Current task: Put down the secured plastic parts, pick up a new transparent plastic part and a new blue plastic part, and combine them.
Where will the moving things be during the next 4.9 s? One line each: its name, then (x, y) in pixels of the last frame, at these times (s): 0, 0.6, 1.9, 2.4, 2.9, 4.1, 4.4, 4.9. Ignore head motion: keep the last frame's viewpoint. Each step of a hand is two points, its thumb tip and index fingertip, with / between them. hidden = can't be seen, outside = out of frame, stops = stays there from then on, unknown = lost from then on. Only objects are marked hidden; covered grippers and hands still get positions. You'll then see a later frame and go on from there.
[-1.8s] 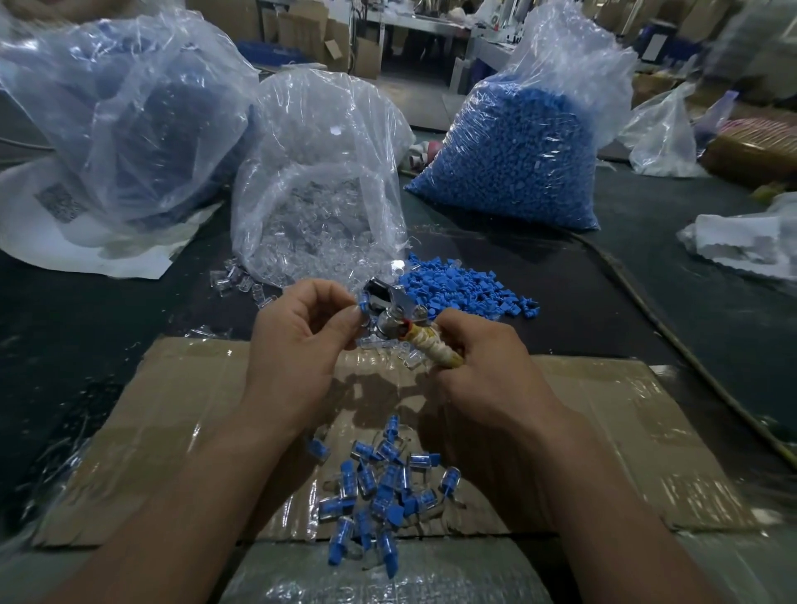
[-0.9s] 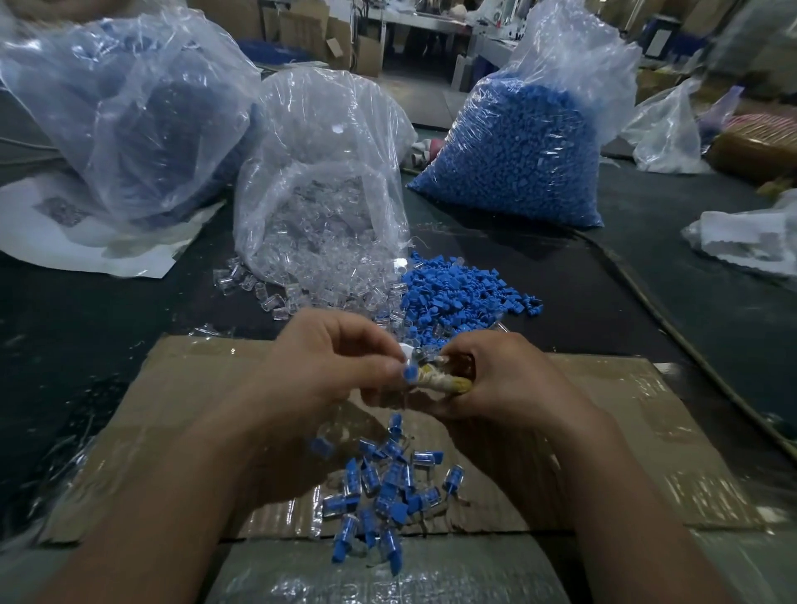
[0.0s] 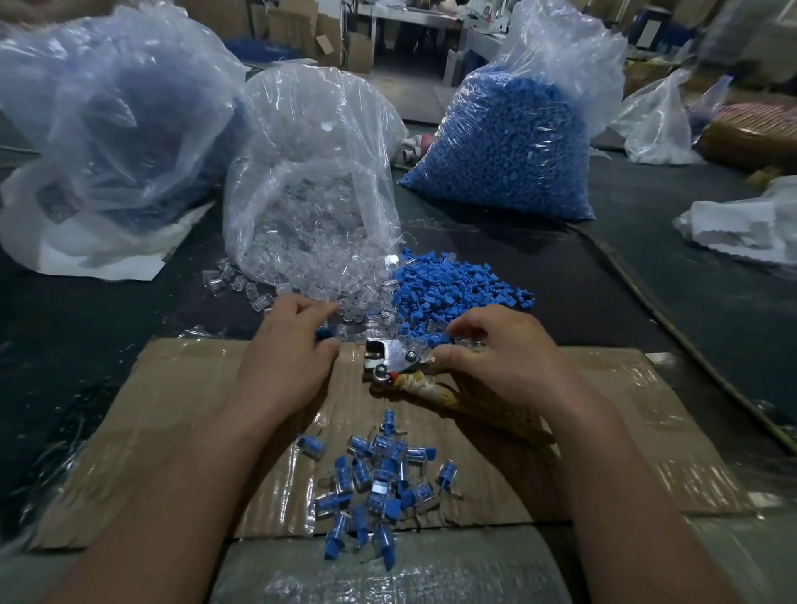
blue plastic part: hidden hidden hidden (378, 353) hidden (399, 317) (398, 320) (394, 331)
left hand: (338, 330)/(338, 290) (340, 320)/(345, 312) (346, 314)/(349, 314) (384, 329)/(386, 320) (374, 325)/(373, 309) (391, 341)/(390, 320) (385, 337)/(395, 326) (386, 337)/(391, 329)
right hand: (425, 346)/(438, 325) (433, 334)/(442, 333) (430, 331)/(437, 334) (358, 369)/(363, 300) (399, 322)/(384, 298) (385, 332)/(382, 309) (384, 336)/(382, 309) (386, 343)/(379, 307)

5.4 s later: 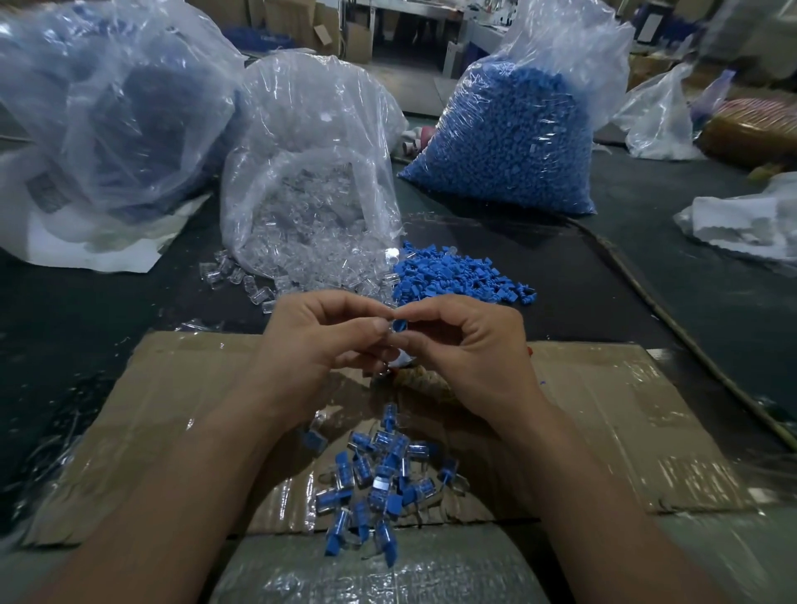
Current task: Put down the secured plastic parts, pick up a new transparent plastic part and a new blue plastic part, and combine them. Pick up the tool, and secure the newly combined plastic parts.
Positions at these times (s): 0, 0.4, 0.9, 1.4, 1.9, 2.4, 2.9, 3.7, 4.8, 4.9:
metal pliers with taped handle: (411, 374) (411, 374) (411, 374) (411, 374) (411, 374) (411, 374) (416, 372) (425, 308) (405, 319) (406, 318)
clear plastic part: (390, 324) (387, 317) (386, 319) (385, 320) (388, 325) (388, 327) (372, 315) (359, 305) stops
blue plastic part: (398, 325) (396, 317) (398, 321) (389, 320) (394, 325) (393, 326) (374, 311) (358, 298) stops
left hand: (387, 331)/(400, 324) (385, 326)/(390, 319) (392, 333)/(389, 317) (388, 330)/(386, 322) (391, 332)/(388, 323) (386, 334)/(386, 325) (368, 320)/(369, 313) (352, 306)/(355, 300) stops
right hand: (387, 336)/(386, 299) (392, 326)/(388, 287) (398, 326)/(388, 293) (392, 334)/(391, 289) (392, 334)/(384, 304) (393, 336)/(398, 293) (432, 418)/(431, 339) (434, 332)/(448, 322) (411, 345)/(418, 336) (410, 344)/(414, 331)

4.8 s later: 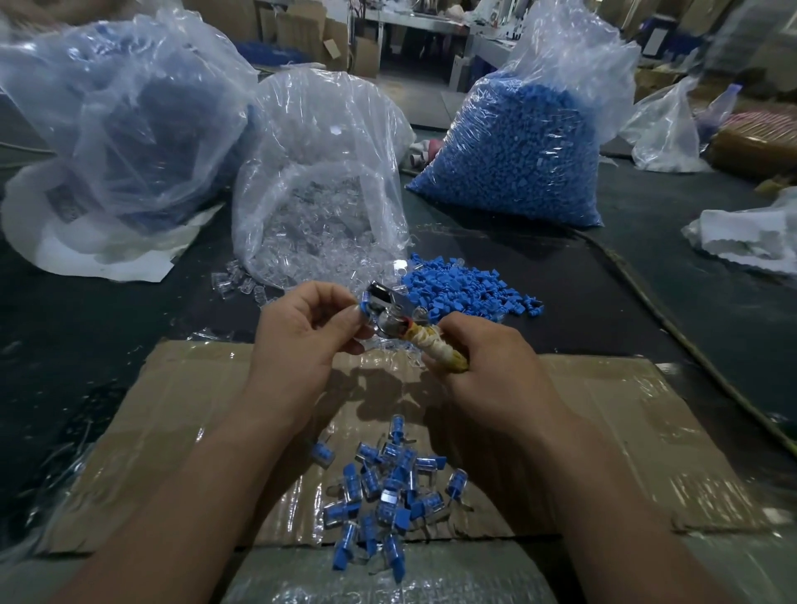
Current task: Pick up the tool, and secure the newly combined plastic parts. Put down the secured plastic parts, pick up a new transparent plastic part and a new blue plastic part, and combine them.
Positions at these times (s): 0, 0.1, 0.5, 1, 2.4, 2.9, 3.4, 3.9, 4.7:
metal pliers with taped handle: (416, 331) (417, 331) (429, 362) (426, 385) (420, 388) stops
clear plastic part: (370, 310) (371, 311) (378, 332) hidden hidden hidden hidden hidden hidden
blue plastic part: (364, 308) (365, 307) (387, 332) hidden hidden hidden hidden hidden hidden
clear plastic part: hidden hidden hidden hidden (380, 327) (385, 334) (383, 332) (392, 333) (404, 332)
blue plastic part: hidden hidden hidden hidden hidden (440, 348) (430, 337) (417, 323) (414, 332)
left hand: (360, 312)/(365, 308) (360, 313)/(365, 309) (368, 338)/(377, 333) (396, 387)/(395, 389) (378, 331)/(381, 327) (390, 345)/(393, 325) (390, 346)/(393, 325) (402, 346)/(402, 329) (398, 333)/(405, 329)
right hand: (420, 357)/(428, 347) (419, 355)/(423, 343) (440, 391)/(441, 363) (426, 433)/(426, 356) (446, 337)/(437, 330) (438, 343)/(437, 344) (451, 328)/(449, 329) (401, 337)/(403, 313) (399, 349)/(398, 322)

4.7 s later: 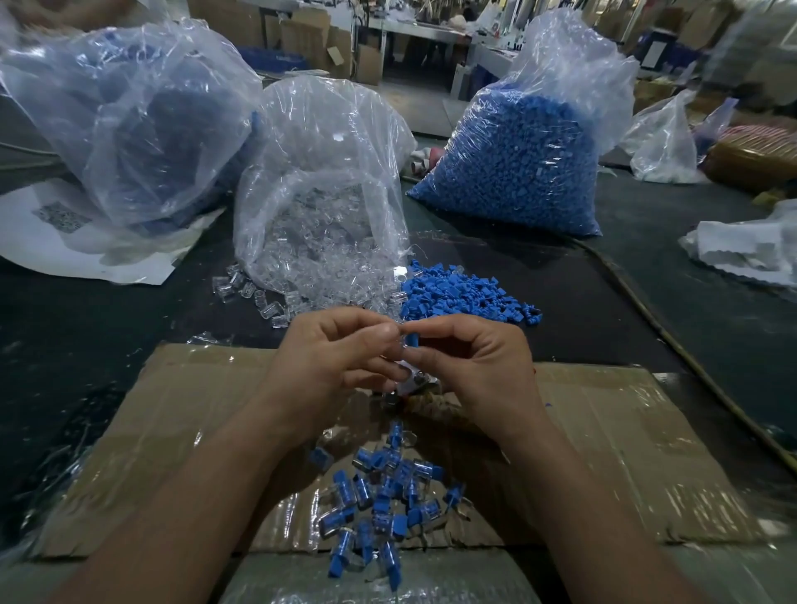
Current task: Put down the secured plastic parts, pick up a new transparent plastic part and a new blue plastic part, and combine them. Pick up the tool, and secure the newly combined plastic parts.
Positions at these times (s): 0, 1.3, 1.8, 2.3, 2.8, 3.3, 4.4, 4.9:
metal pliers with taped handle: (415, 392) (415, 392) (424, 398) (421, 374) (420, 326) (415, 335) (418, 383) (422, 391)
clear plastic part: (402, 339) (390, 350) (378, 333) (373, 328) (367, 317) (370, 317) (380, 333) hidden
blue plastic part: (412, 339) (393, 348) (378, 329) (371, 322) (365, 311) (364, 314) (388, 333) (401, 379)
left hand: (397, 340)/(404, 336) (387, 356)/(390, 349) (372, 340)/(373, 331) (365, 334)/(367, 323) (361, 323)/(360, 315) (360, 320)/(362, 314) (371, 342)/(379, 331) (407, 438)/(410, 440)
right hand: (397, 355)/(396, 329) (399, 363)/(398, 324) (447, 446)/(438, 358) (447, 385)/(447, 373) (439, 365)/(440, 334) (431, 374)/(429, 352) (432, 418)/(427, 368) (415, 438)/(421, 358)

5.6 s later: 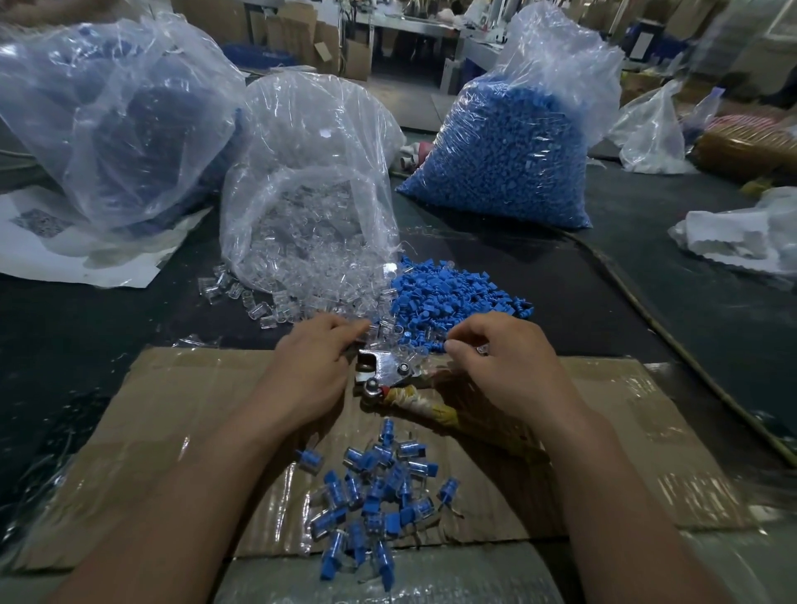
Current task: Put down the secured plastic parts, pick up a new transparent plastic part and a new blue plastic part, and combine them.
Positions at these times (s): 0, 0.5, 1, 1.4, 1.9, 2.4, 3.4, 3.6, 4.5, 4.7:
clear plastic part: hidden (353, 331) (364, 327) (371, 318) (378, 332) (382, 337) (386, 343) (386, 344) (359, 323) (360, 324)
blue plastic part: hidden hidden hidden hidden (391, 336) (393, 335) (394, 342) (393, 343) (357, 313) (358, 315)
left hand: (347, 336)/(370, 307) (354, 335)/(350, 317) (368, 322)/(373, 325) (372, 329)/(378, 308) (381, 343)/(383, 332) (386, 348)/(392, 332) (385, 358)/(389, 350) (385, 359)/(388, 348) (350, 325)/(350, 318) (352, 326)/(352, 319)
right hand: (441, 334)/(439, 334) (454, 326)/(450, 328) (439, 338)/(438, 335) (447, 320)/(448, 325) (391, 342)/(397, 344) (382, 344)/(391, 325) (385, 351)/(383, 312) (390, 350)/(385, 313) (426, 440)/(425, 356) (429, 412)/(425, 369)

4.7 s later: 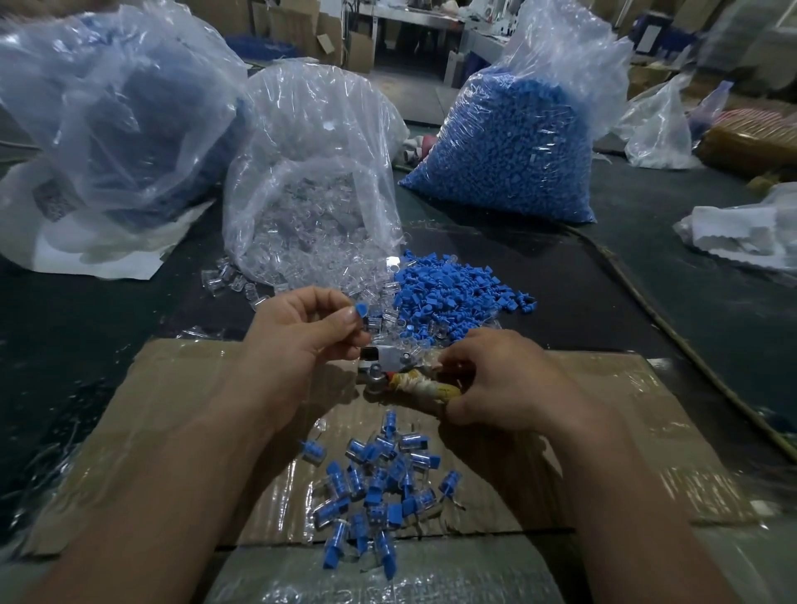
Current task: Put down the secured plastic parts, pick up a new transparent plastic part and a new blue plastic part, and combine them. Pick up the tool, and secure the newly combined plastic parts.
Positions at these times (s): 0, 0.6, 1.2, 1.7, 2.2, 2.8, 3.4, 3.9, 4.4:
metal pliers with taped handle: (412, 379) (431, 320) (412, 325) (417, 331) (414, 331) (430, 381) (407, 381) stops
clear plastic part: (364, 318) (355, 310) (365, 304) (369, 310) (366, 310) (405, 382) (427, 459) stops
blue plastic part: (361, 309) (354, 301) (360, 301) (363, 308) (360, 308) (413, 387) (434, 450) stops
left hand: (355, 319)/(355, 312) (349, 307)/(351, 302) (352, 306)/(356, 303) (354, 313)/(362, 311) (352, 308)/(359, 307) (401, 395)/(404, 383) (317, 319)/(327, 296) (309, 320)/(313, 312) (310, 308)/(313, 319)
right hand: (432, 405)/(428, 363) (454, 352)/(455, 334) (425, 365)/(424, 335) (429, 365)/(426, 349) (425, 361)/(421, 347) (404, 415)/(415, 366) (407, 388)/(420, 341) (445, 333)/(456, 309) (470, 318)/(476, 302)

